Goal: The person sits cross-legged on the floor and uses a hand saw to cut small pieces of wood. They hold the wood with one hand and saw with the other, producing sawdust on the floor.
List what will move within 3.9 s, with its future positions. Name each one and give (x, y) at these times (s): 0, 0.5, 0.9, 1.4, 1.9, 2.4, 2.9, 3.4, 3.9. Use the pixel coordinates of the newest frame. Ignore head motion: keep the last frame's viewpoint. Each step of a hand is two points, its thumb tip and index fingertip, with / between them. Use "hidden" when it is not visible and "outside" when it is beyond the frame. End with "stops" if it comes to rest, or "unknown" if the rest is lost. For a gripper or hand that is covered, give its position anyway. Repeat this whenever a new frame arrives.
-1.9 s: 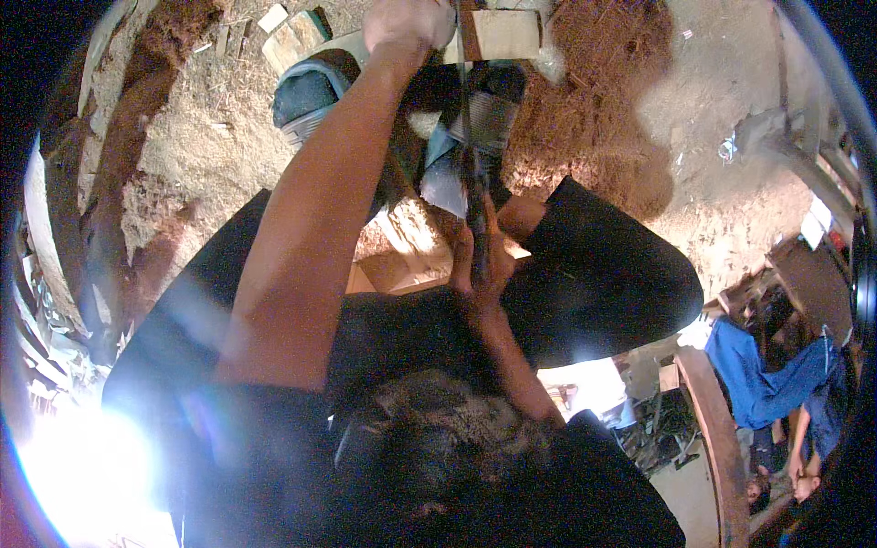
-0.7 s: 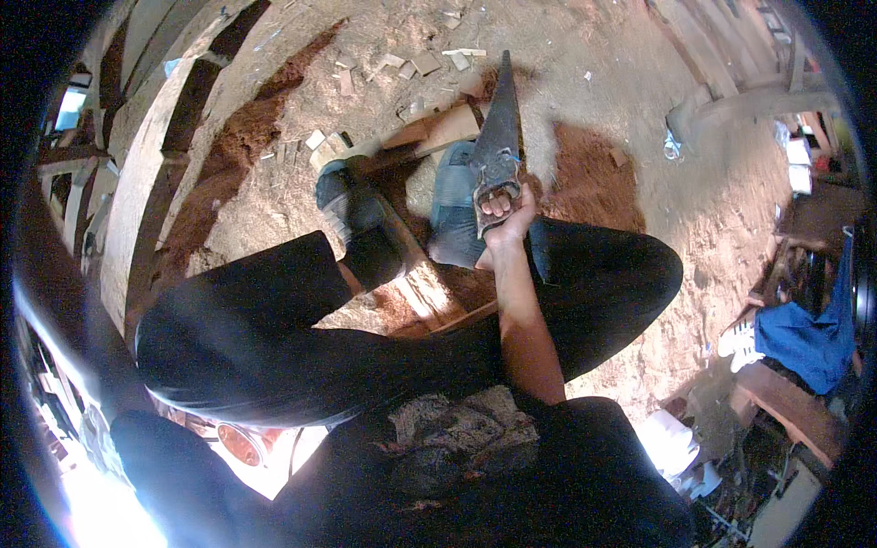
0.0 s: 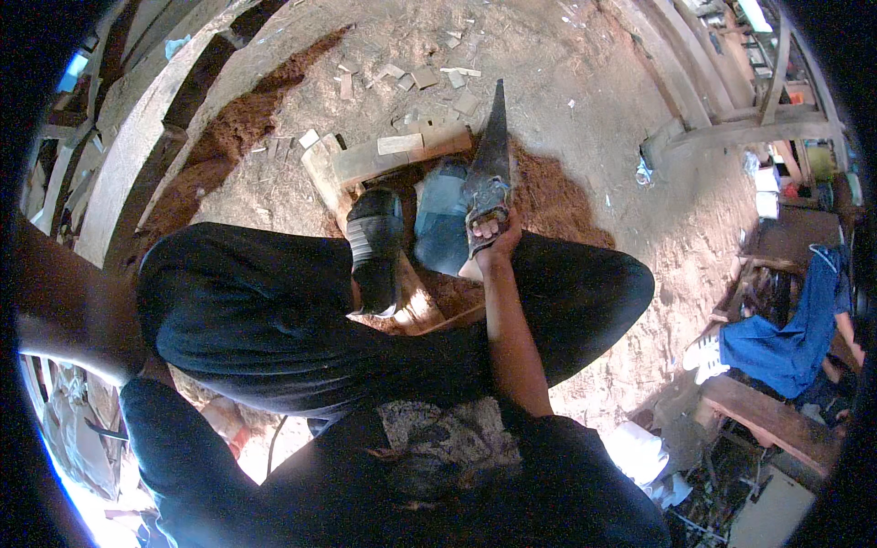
left hand: (78, 246)/(96, 218) (175, 105)/(212, 67) outside (268, 186)/(258, 188) (264, 187)/(268, 179) stops
right hand: (513, 204)/(502, 211) (511, 203)/(495, 207) stops

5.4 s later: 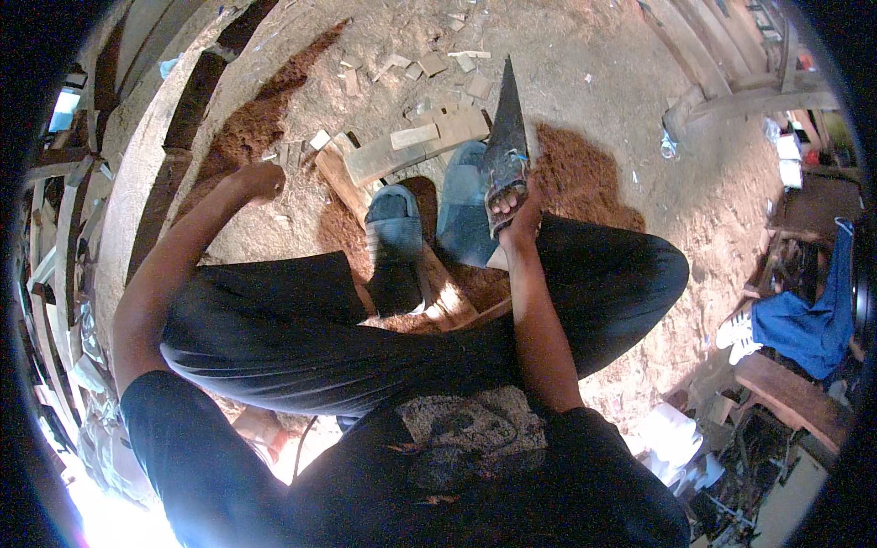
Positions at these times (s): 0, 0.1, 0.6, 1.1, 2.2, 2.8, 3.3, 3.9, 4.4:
left hand: (269, 192)/(273, 191) (272, 194)/(273, 190) (289, 193)/(290, 184) (284, 192)/(285, 182) (283, 195)/(284, 184) (268, 66)/(290, 26) (116, 243)/(116, 178) (101, 225)/(117, 176) outside/(282, 14)
right hand: (532, 174)/(517, 190) (532, 174)/(516, 189) (542, 174)/(525, 177) (533, 178)/(518, 190) (509, 178)/(500, 191) (513, 178)/(509, 186) (506, 180)/(501, 192) (509, 176)/(500, 190) (519, 181)/(514, 189)

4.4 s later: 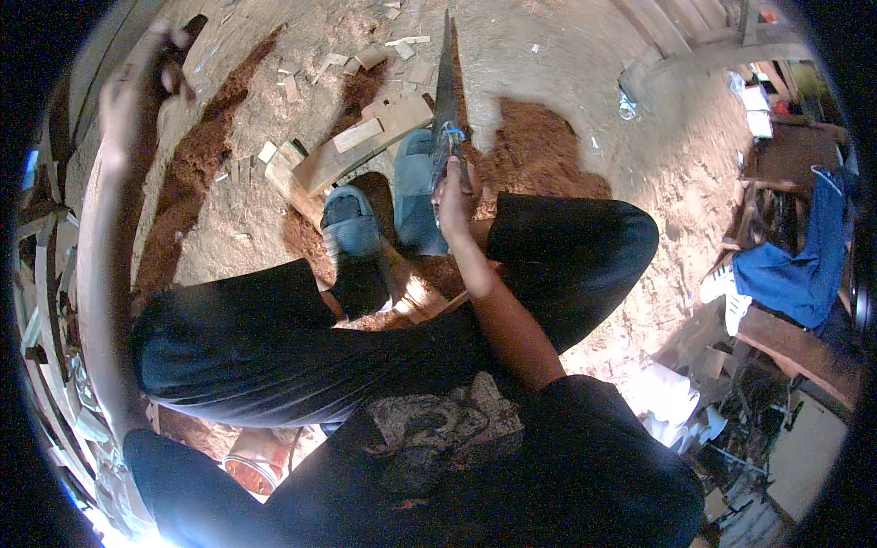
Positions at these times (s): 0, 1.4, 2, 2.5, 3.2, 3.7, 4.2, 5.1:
hand saw with blue tie on handle: (447, 116) (358, 146) (358, 150) (362, 154) (360, 155) (352, 142) stops
left hand: (165, 33)/(180, 50) (329, 117)/(320, 137) stops
right hand: (453, 161)/(450, 170) (372, 185)/(379, 166) (372, 187)/(378, 171) (380, 194)/(382, 180) (376, 197)/(382, 175) (360, 181)/(371, 163) (370, 176)/(372, 163) (375, 182)/(380, 164)

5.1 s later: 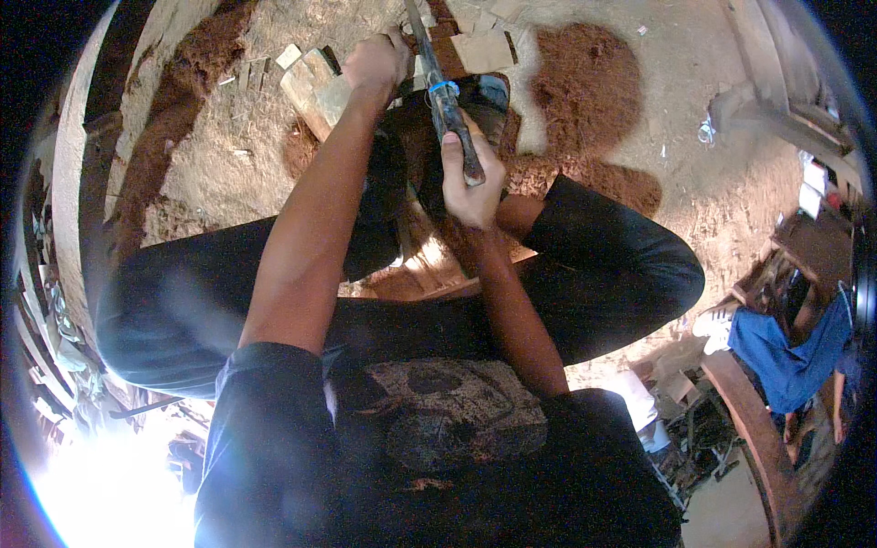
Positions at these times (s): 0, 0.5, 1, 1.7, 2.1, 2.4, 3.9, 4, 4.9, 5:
hand saw with blue tie on handle: (434, 77) (433, 84) (441, 101) (441, 96) (445, 101) (443, 87) (429, 66) (442, 69) (439, 76) (438, 84)
right hand: (444, 135)/(455, 111) (441, 140)/(451, 119) (449, 163)/(469, 125) (444, 148)/(459, 115) (453, 159)/(459, 130) (455, 144)/(461, 117) (445, 132)/(449, 118) (459, 136)/(463, 117) (453, 141)/(464, 111) (452, 151)/(463, 119)

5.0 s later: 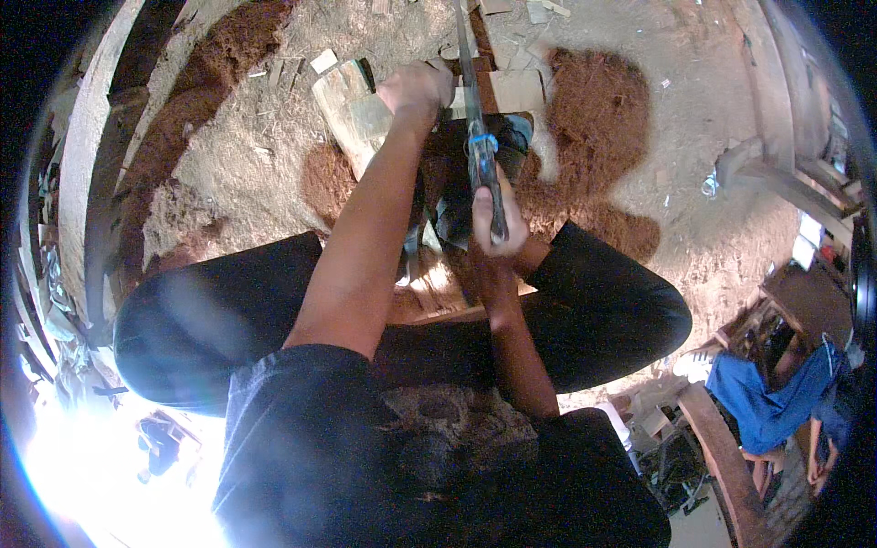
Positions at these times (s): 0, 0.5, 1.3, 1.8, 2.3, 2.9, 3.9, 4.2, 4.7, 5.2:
hand saw with blue tie on handle: (476, 123) (474, 139) (484, 132) (486, 123) (479, 145) (477, 133) (479, 151) (476, 133) (476, 156) (480, 130)
right hand: (480, 191)/(492, 161) (472, 206)/(486, 176) (488, 192)/(499, 167) (485, 185)/(492, 163) (468, 207)/(484, 182) (460, 195)/(484, 168) (465, 209)/(482, 185) (461, 191)/(481, 166) (467, 210)/(483, 186) (463, 193)/(484, 166)

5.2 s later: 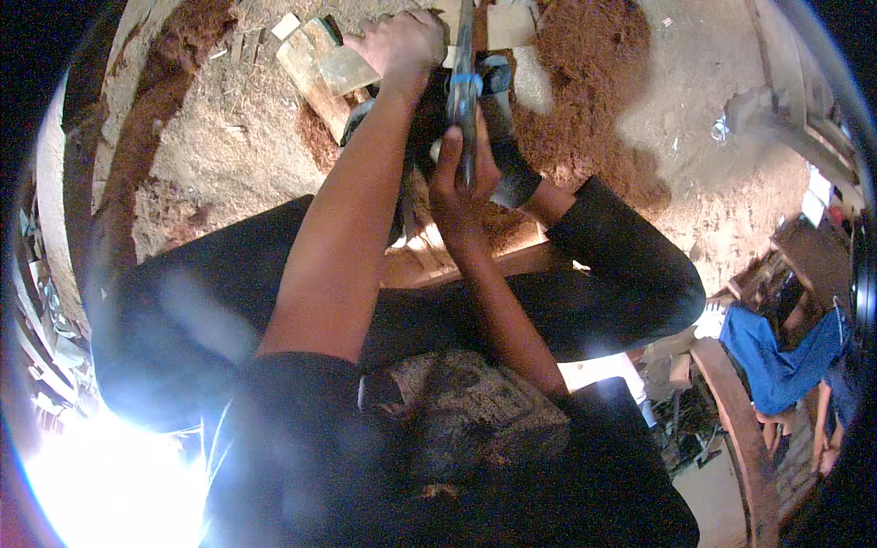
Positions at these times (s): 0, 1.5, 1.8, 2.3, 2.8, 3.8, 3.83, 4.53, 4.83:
hand saw with blue tie on handle: (465, 71) (462, 115) (459, 129) (461, 70) (462, 125) (460, 117) (462, 101) (463, 81) (463, 89)
right hand: (452, 142)/(473, 110) (456, 177)/(472, 144) (455, 181)/(473, 145) (453, 146)/(466, 120) (457, 186)/(471, 155) (453, 155)/(471, 123) (453, 154)/(470, 124) (454, 157)/(468, 128) (455, 165)/(472, 135)

